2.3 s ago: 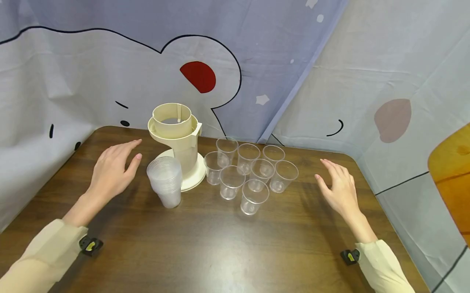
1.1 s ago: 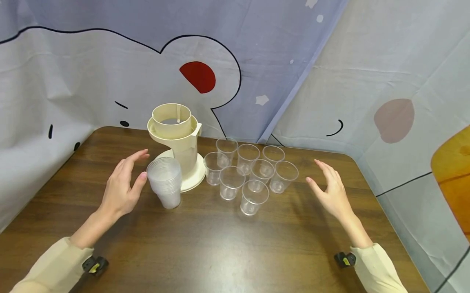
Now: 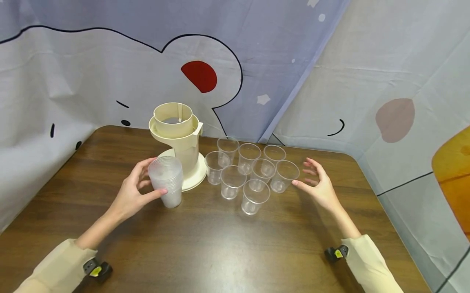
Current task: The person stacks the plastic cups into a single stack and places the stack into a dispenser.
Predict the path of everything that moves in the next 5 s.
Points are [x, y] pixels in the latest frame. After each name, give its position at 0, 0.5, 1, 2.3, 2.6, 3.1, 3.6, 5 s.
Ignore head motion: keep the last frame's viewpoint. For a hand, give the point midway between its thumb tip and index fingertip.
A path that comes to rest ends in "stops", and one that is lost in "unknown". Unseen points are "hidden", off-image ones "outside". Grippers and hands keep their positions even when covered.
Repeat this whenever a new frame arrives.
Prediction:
clear plastic cup: [284, 176] [284, 176] [284, 176] [284, 176] [284, 176] [286, 176] [290, 176] [294, 183]
right hand: [299, 169] [293, 171] [290, 172] [286, 173] [286, 172] [287, 172] [291, 172] [295, 177]

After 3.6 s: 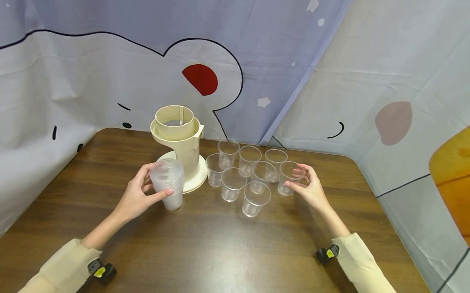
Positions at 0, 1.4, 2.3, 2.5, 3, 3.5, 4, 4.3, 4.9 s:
clear plastic cup: [290, 178] [294, 185] [293, 182] [292, 181] [291, 177] [285, 171] [276, 165] [269, 161] [254, 158]
right hand: [291, 174] [295, 179] [294, 177] [293, 176] [291, 171] [287, 165] [277, 160] [270, 157] [256, 153]

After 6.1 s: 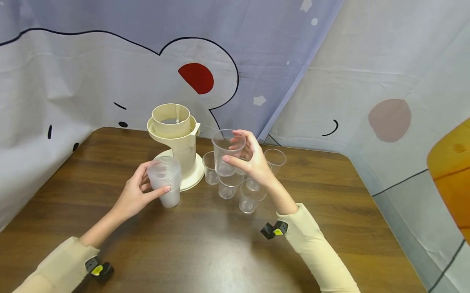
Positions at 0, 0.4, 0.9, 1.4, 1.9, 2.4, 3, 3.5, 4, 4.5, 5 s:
clear plastic cup: [228, 151] [220, 151] [210, 149] [199, 147] [187, 146] [179, 146] [168, 146] [164, 150] [164, 156] [162, 159] [162, 161]
right hand: [230, 145] [223, 145] [212, 144] [201, 141] [190, 139] [180, 138] [171, 141] [167, 144] [167, 149] [165, 153] [165, 155]

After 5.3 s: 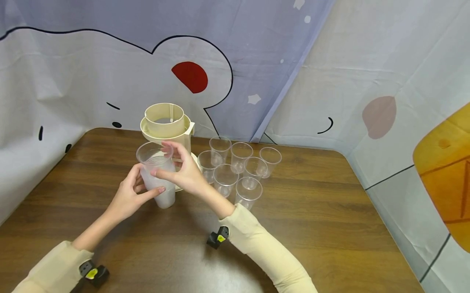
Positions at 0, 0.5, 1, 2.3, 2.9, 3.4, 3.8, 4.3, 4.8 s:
clear plastic cup: [157, 163] [158, 165] [158, 167] [160, 172] stops
right hand: [160, 156] [160, 159] [160, 161] [160, 164] [160, 164] [160, 164] [161, 164] [163, 164] [171, 166]

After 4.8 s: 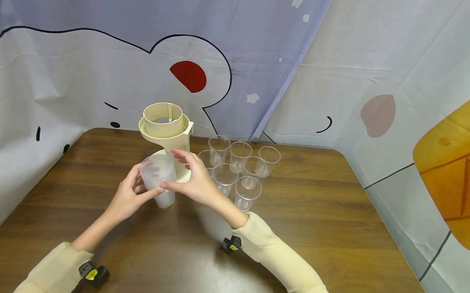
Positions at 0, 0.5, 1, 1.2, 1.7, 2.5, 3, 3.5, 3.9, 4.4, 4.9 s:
right hand: [169, 166] [185, 166] [199, 168] [206, 168] [220, 169] [244, 174] [254, 177] [251, 184] [252, 187] [250, 190] [249, 190]

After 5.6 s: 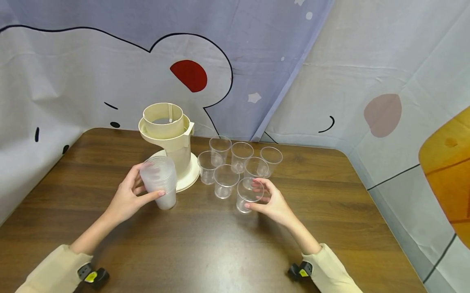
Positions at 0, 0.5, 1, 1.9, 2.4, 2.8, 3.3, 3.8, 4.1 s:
clear plastic cup: [249, 195] [251, 196] [255, 195] [254, 197] [250, 196] [246, 195] [236, 193] [223, 190] [216, 188]
right hand: [249, 191] [251, 191] [255, 191] [253, 192] [249, 191] [245, 189] [236, 187] [222, 185] [216, 183]

